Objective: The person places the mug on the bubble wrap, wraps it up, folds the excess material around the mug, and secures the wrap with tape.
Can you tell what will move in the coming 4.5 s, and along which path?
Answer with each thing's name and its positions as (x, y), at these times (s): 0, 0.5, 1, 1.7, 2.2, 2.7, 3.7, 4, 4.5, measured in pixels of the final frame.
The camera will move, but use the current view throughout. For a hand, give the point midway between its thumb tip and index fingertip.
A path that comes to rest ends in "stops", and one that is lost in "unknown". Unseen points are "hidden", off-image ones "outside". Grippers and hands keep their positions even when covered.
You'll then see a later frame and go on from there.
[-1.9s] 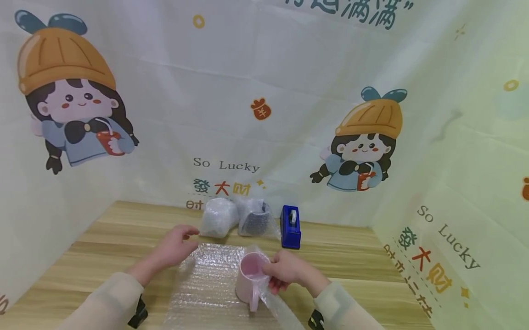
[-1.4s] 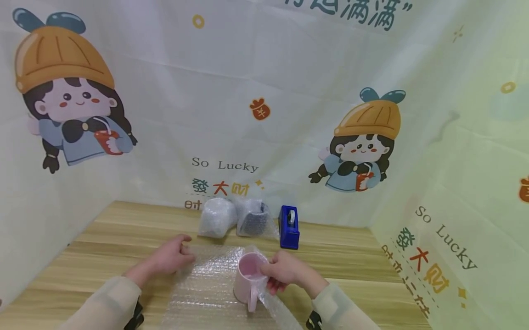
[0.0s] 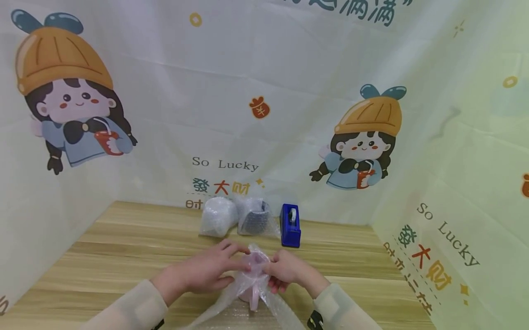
bubble wrap sheet: (246, 295) (249, 295) (254, 292) (256, 289) (260, 288) (263, 289) (257, 276) stops
right hand: (259, 267) (259, 266) (260, 259) (259, 251) (260, 247) (248, 323) (242, 289) (243, 256) (250, 242)

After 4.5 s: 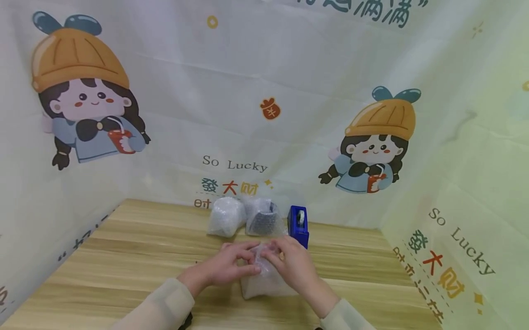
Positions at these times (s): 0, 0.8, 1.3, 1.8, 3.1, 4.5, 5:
bubble wrap sheet: (264, 275) (260, 275) (261, 274) (261, 273) (270, 281) (260, 285) (262, 287)
right hand: (258, 242) (259, 265) (258, 265) (259, 263) (265, 263) (256, 273) (267, 289)

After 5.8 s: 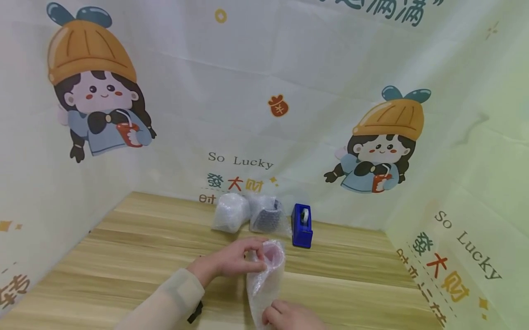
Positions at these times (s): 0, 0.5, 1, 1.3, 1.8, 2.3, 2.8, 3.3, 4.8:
bubble wrap sheet: (265, 281) (265, 280) (261, 273) (262, 271) stops
right hand: (259, 317) (264, 309) (263, 262) (265, 257) (267, 256) (268, 253) (263, 261) stops

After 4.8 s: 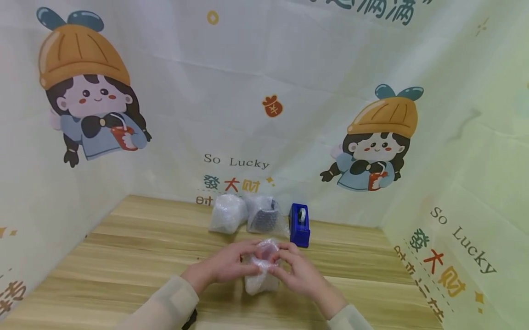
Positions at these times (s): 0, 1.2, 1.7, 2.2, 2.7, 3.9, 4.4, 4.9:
right hand: (262, 259) (296, 222) (297, 222) (295, 223) (297, 221) (297, 224) (295, 224) (294, 235)

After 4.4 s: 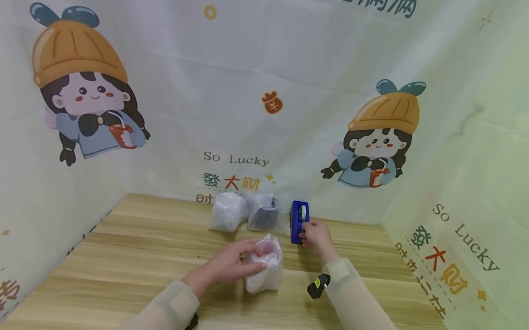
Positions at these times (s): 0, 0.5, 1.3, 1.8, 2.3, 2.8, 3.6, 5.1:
strip of clear tape: (303, 221) (304, 228) (303, 234) (303, 240) (302, 240) (302, 239) (300, 239) (283, 251)
right hand: (296, 222) (295, 233) (295, 242) (293, 264) unknown

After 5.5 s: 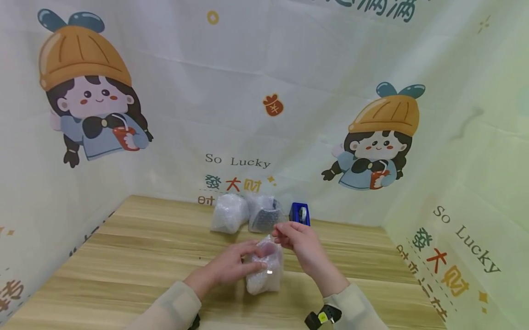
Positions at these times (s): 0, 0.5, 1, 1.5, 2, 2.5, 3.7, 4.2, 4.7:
right hand: (268, 224) (264, 225) (265, 234) (265, 232) (274, 223) (266, 241) (263, 233) (264, 224) (258, 228)

